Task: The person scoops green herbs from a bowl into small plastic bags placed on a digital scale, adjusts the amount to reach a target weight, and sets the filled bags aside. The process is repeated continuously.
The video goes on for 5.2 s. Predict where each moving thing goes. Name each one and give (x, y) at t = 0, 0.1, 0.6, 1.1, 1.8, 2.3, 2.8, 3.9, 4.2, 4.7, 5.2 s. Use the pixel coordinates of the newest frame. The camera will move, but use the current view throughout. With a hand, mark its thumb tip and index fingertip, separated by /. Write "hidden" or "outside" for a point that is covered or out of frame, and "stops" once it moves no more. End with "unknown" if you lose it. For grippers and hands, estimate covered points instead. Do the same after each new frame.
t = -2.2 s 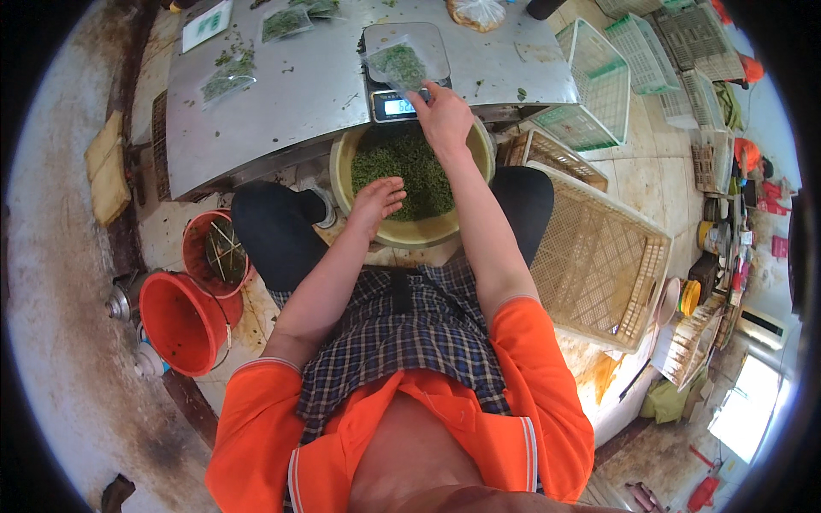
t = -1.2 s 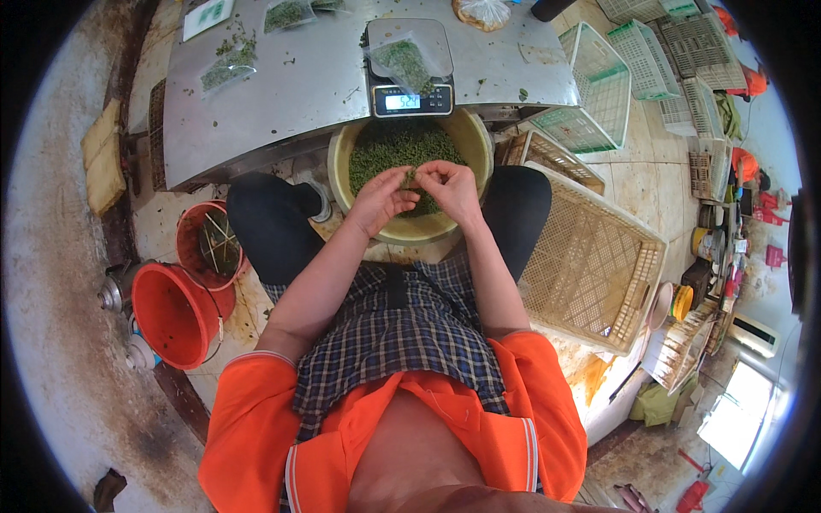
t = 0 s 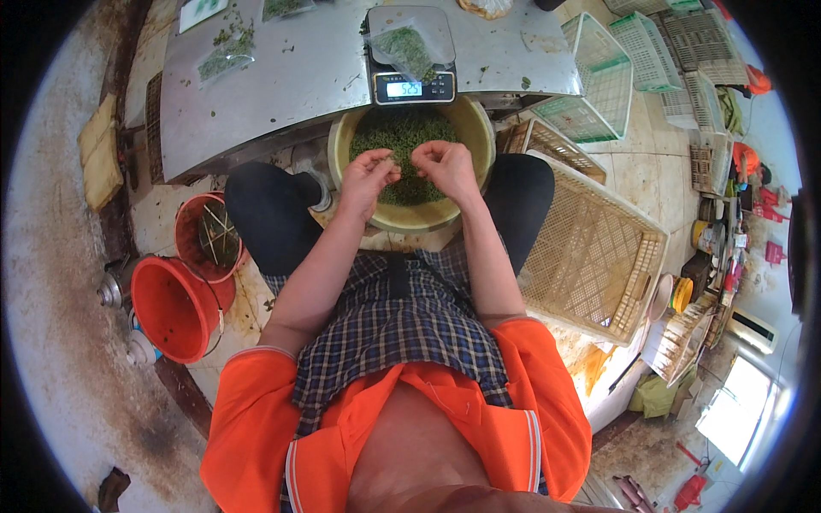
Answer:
small clear plastic bag of green herbs: (405, 51) (405, 51) (405, 51) (412, 47) (374, 159) (538, 197) hidden hidden hidden hidden hidden
small clear plastic bag of green herbs: (223, 63) (223, 63) (223, 63) (223, 63) (223, 63) (223, 63) (223, 63) outside (406, 43) stops
left hand: (385, 159)/(386, 152) (375, 154)/(375, 146) (389, 170)/(393, 152) (368, 126)/(362, 99) (397, 169)/(397, 151) (491, 185)/(508, 153) (341, 115)/(342, 104) (278, 13)/(278, 9) (401, 57)/(401, 45) (373, 146)/(373, 137) (382, 162)/(380, 148)
right hand: (417, 154)/(418, 153) (429, 135)/(430, 133) (452, 123)/(453, 112) (429, 80)/(427, 71) (414, 180)/(412, 171) (557, 219)/(560, 209) (506, 263)/(509, 264) (434, 173)/(431, 164) (400, 201)/(407, 198) (387, 191)/(393, 190) (402, 159)/(406, 150)

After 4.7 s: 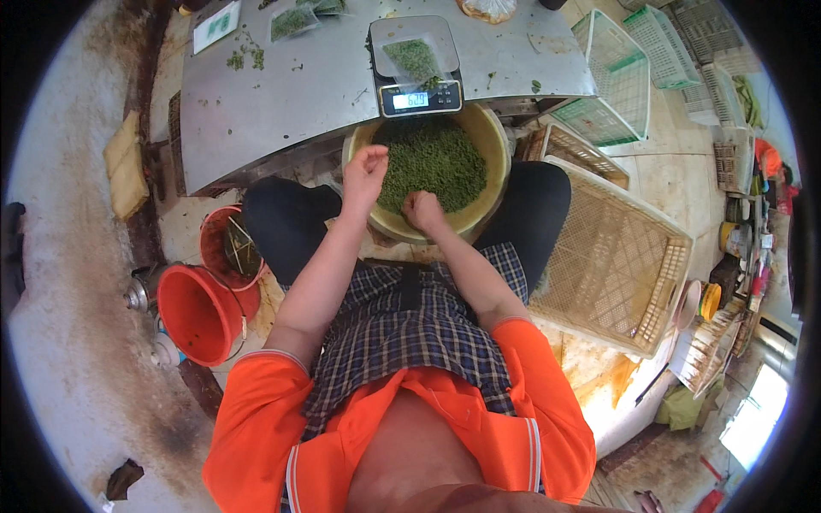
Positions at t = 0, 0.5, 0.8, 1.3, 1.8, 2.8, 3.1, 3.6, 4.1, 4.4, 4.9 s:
small clump of green herbs: hidden hidden hidden (438, 88) (426, 171) (444, 124) (447, 81) hidden hidden hidden hidden
left hand: (385, 160)/(385, 151) (397, 175)/(394, 162) (397, 178)/(398, 165) (399, 173)/(402, 167) (414, 170)/(417, 163) (392, 157)/(391, 154) (408, 173)/(407, 169) (414, 174)/(413, 171) (412, 170)/(413, 165) (413, 177)/(411, 171) (403, 169)/(400, 166)
right hand: (406, 203)/(411, 203) (414, 171)/(418, 162) (423, 77)/(436, 67) (452, 102)/(461, 97) (423, 180)/(424, 167) (438, 129)/(440, 121) (436, 84)/(448, 70) (439, 77)/(445, 62) (423, 174)/(427, 167) (427, 181)/(428, 173) (420, 166)/(419, 158)

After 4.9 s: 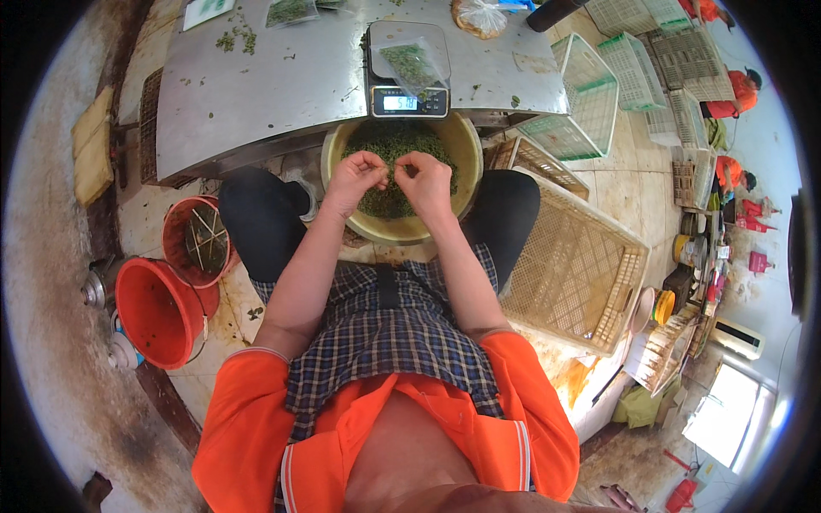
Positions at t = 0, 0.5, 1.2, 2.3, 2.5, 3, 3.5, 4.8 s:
small clear plastic bag of green herbs: (409, 64) (412, 66) (410, 64) (399, 159) (387, 195) (489, 206) hidden hidden
small clear plastic bag of green herbs: (290, 12) (290, 12) (290, 12) (290, 12) (290, 12) (290, 12) (290, 12) (395, 49)
left hand: (386, 172)/(383, 169) (379, 168)/(377, 164) (391, 181)/(388, 177) (407, 181)/(409, 156) (397, 211)/(400, 188) (485, 213)/(503, 187) (404, 179)/(409, 168) (385, 41)/(394, 33)
right hand: (403, 170)/(403, 163) (432, 99)/(437, 89) (402, 186)/(402, 179) (412, 172)/(413, 162) (407, 213)/(407, 198) (523, 221)/(528, 207) (497, 274)/(497, 276) (383, 220)/(384, 217)

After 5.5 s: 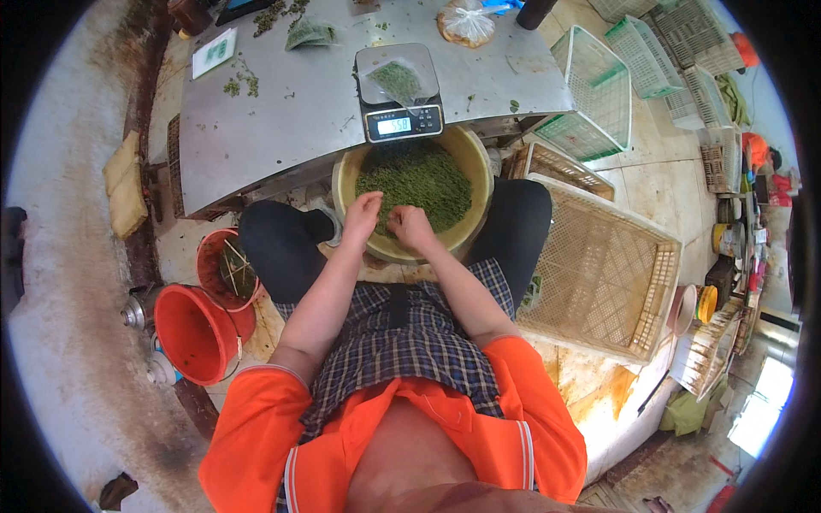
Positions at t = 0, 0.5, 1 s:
right hand: (392, 223)/(393, 217) (424, 139)/(426, 117) (422, 109)/(428, 105)

